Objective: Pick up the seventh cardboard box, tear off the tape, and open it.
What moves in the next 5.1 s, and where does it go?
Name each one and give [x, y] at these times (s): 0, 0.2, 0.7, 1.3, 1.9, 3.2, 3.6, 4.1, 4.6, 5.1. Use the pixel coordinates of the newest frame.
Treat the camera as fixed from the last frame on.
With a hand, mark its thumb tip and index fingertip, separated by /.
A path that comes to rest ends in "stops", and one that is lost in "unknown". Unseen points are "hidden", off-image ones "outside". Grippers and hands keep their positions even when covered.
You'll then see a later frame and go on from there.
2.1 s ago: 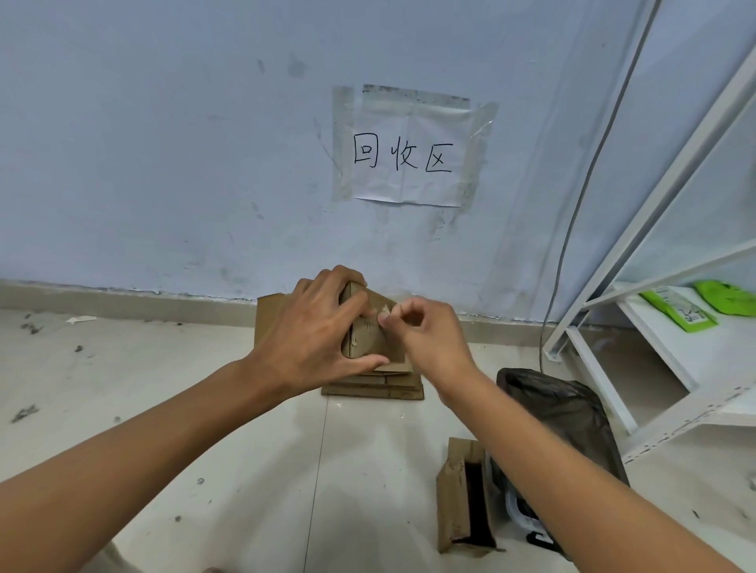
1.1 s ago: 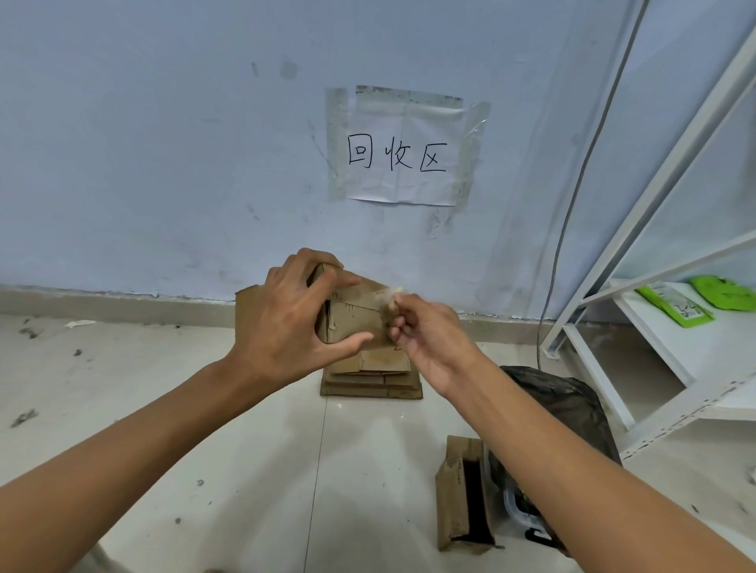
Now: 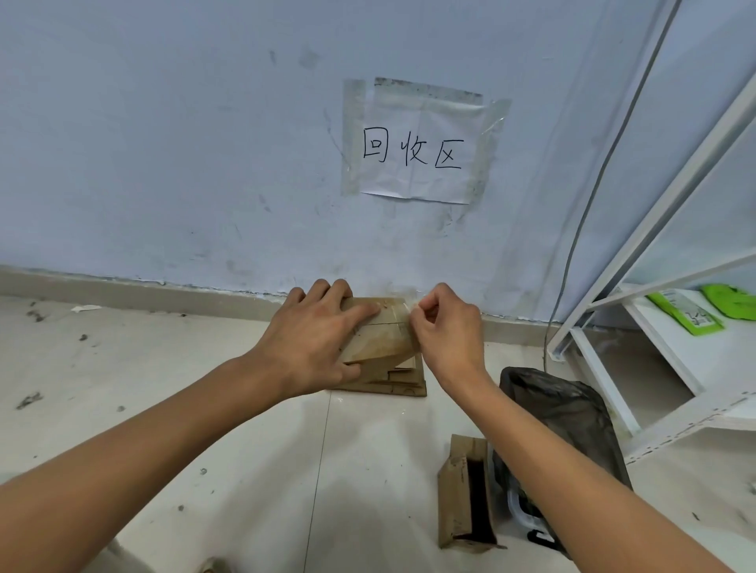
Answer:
small brown cardboard box: [364, 340] [365, 333] [368, 329] [367, 329] [366, 330] [376, 347] [367, 331] [363, 352] [385, 336] [486, 339]
strip of clear packing tape: [412, 307] [413, 303] [409, 305] [409, 308] [397, 313] [407, 324] [390, 299] [394, 328] [420, 317] [519, 327]
left hand: [362, 366]/[377, 303] [361, 365]/[376, 300] [380, 355]/[367, 301] [373, 359]/[363, 307] [367, 361]/[359, 315] [378, 381]/[391, 292] [365, 369]/[367, 271] [362, 382]/[378, 299] [402, 364]/[394, 281] [496, 375]/[494, 287]
right hand: [421, 310]/[422, 314] [419, 308]/[421, 310] [414, 293]/[405, 302] [407, 309]/[405, 289] [390, 322]/[398, 310] [412, 312]/[415, 311] [400, 301]/[389, 306] [390, 325]/[394, 328] [421, 309]/[422, 317] [522, 325]/[531, 323]

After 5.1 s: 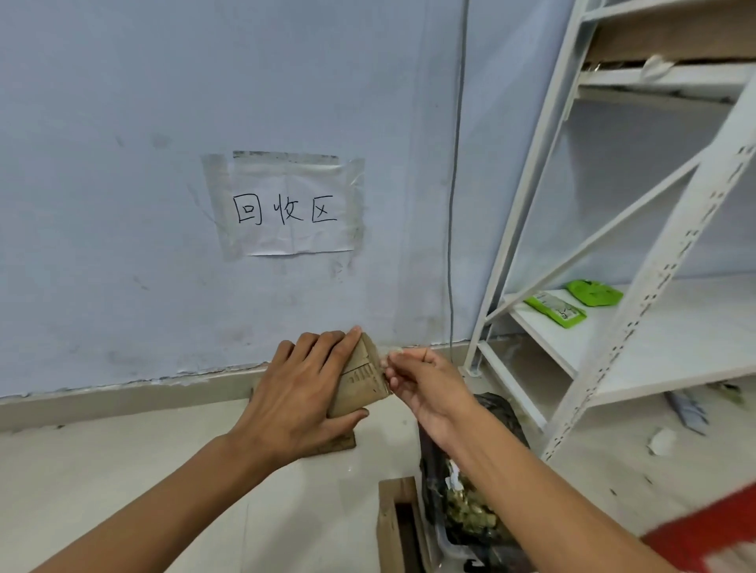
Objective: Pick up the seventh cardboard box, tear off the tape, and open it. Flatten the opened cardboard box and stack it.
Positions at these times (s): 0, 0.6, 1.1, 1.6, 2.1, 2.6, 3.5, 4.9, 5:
small brown cardboard box: [352, 380] [415, 375] [440, 402] [426, 408] [382, 424] [283, 465] [247, 476] [291, 405] [290, 405]
strip of clear packing tape: [385, 360] [434, 351] [455, 427] [467, 473] hidden hidden hidden hidden hidden
left hand: [367, 414]/[352, 328] [422, 407]/[413, 326] [452, 425]/[441, 361] [438, 424]/[422, 377] [404, 411]/[375, 375] [283, 429]/[278, 422] [234, 460]/[196, 472] [266, 419]/[240, 422] [267, 419]/[243, 417]
right hand: [387, 358]/[395, 355] [442, 348]/[429, 349] [500, 414]/[495, 435] [464, 479]/[473, 496] [464, 432]/[460, 446] [290, 421]/[307, 420] [284, 411]/[299, 427] [320, 403]/[333, 389] [320, 404]/[327, 393]

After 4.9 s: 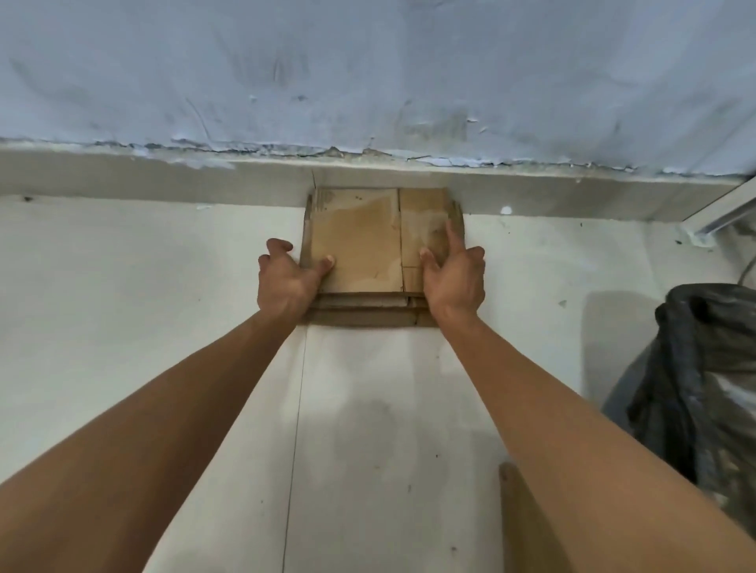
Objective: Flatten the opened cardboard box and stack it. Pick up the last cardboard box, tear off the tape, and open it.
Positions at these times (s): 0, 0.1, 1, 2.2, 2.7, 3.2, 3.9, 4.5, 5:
small brown cardboard box: [376, 241] [374, 242] [386, 283] stops
small brown cardboard box: [527, 526] [527, 526] [546, 516] hidden [514, 46] outside [413, 76] [400, 118] [382, 163]
left hand: [331, 257]/[289, 250] [333, 257]/[293, 243] [603, 559]/[540, 537] unknown
right hand: [426, 247]/[451, 224] [427, 248]/[440, 230] [616, 489]/[584, 429] unknown

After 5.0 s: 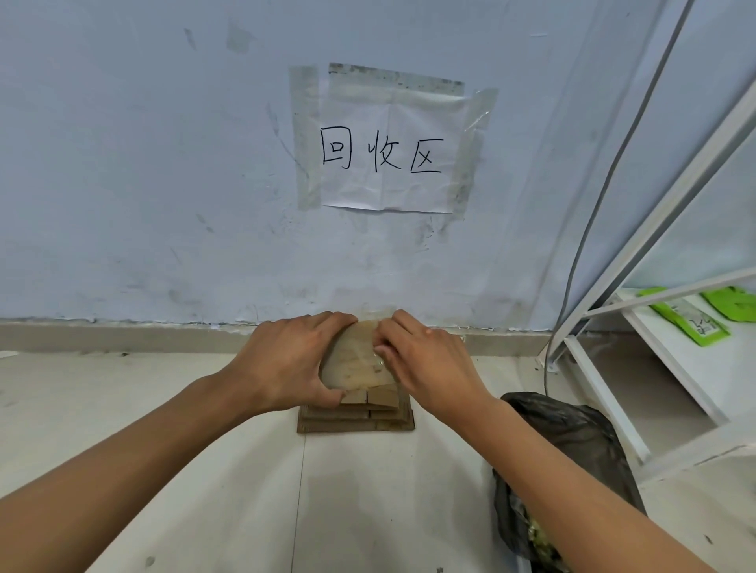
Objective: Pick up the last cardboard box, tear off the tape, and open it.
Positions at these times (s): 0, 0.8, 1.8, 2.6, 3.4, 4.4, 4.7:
small brown cardboard box: [352, 357] [355, 365] [362, 370] [355, 360] [355, 367] [345, 370] [341, 355]
strip of clear packing tape: [378, 362] [379, 360] [391, 363] [383, 353] hidden [376, 365] [385, 339]
left hand: [349, 390]/[358, 315] [340, 400]/[356, 329] [343, 402]/[358, 330] [341, 395]/[354, 323] [345, 396]/[358, 334] [331, 399]/[349, 327] [319, 395]/[336, 324]
right hand: [380, 340]/[380, 344] [382, 346]/[371, 342] [387, 346]/[380, 339] [382, 343]/[379, 339] [399, 350]/[400, 345] [379, 351]/[378, 356] [386, 337]/[389, 344]

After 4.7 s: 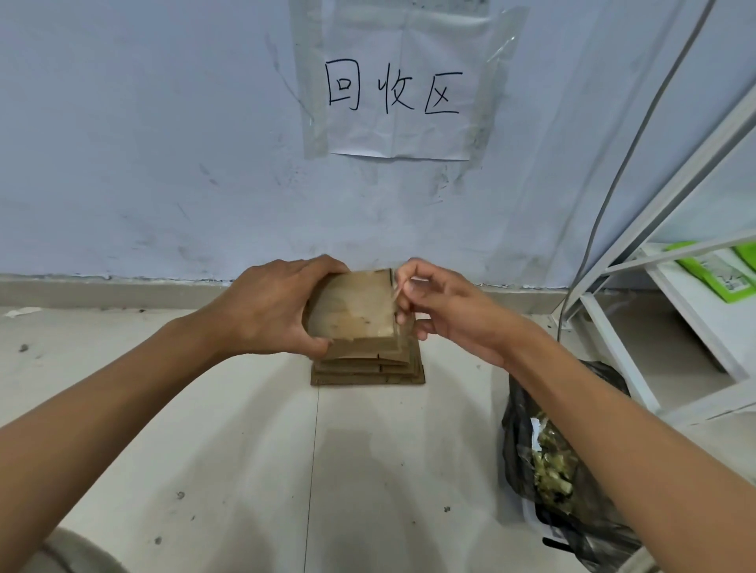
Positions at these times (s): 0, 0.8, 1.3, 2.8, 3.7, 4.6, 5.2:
small brown cardboard box: [352, 307] [353, 309] [377, 330] [367, 308] [374, 291] [382, 284] [383, 304]
strip of clear packing tape: [397, 291] [395, 274] [401, 273] [379, 284] [396, 274] [416, 272] [425, 290]
left hand: [330, 346]/[346, 276] [379, 325]/[367, 262] [406, 341]/[413, 295] [381, 323]/[362, 288] [385, 304]/[369, 272] [374, 289]/[354, 269] [399, 324]/[374, 278]
right hand: [398, 288]/[401, 296] [407, 267]/[401, 268] [406, 261]/[398, 269] [380, 283]/[385, 294] [396, 270]/[408, 270] [416, 258]/[426, 273] [422, 291]/[428, 295]

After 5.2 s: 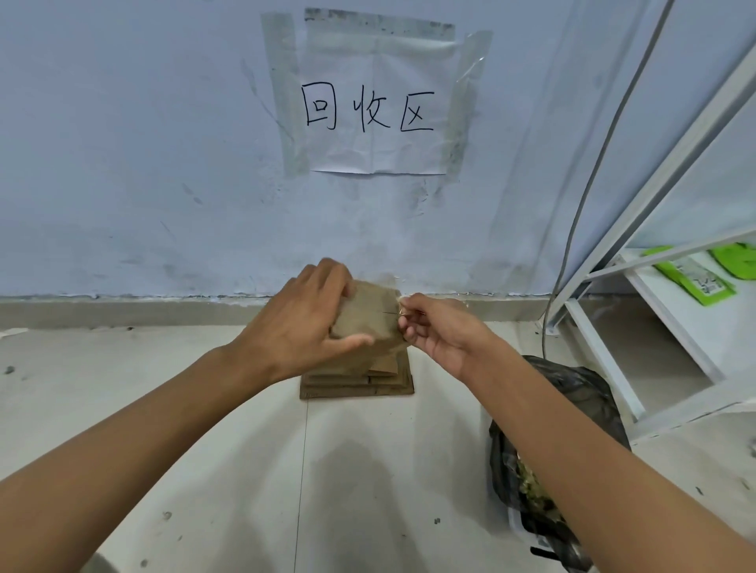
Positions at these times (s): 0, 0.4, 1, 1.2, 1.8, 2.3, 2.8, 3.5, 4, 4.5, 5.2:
small brown cardboard box: [358, 319] [346, 331] [340, 308] [350, 310] [339, 336] [356, 315] [356, 314] [497, 339] [481, 402] [449, 435] [369, 529]
strip of clear packing tape: [400, 304] [408, 316] [368, 298] [384, 303] [349, 332] [386, 297] [394, 284] [531, 315] [552, 445] hidden hidden
left hand: [373, 338]/[349, 294] [327, 365]/[341, 301] [322, 352]/[335, 281] [327, 355]/[341, 288] [350, 369]/[348, 285] [352, 350]/[338, 280] [346, 351]/[336, 278] [484, 367]/[484, 298] [492, 428]/[465, 362] [476, 443]/[438, 379] [339, 504]/[346, 506]
right hand: [398, 304]/[404, 309] [416, 308]/[417, 312] [382, 288]/[378, 291] [400, 294]/[401, 283] [353, 322]/[356, 322] [405, 281]/[409, 284] [388, 288]/[384, 275] [561, 316]/[534, 320] [557, 440]/[558, 470] [517, 447]/[517, 460] [369, 535]/[414, 472]

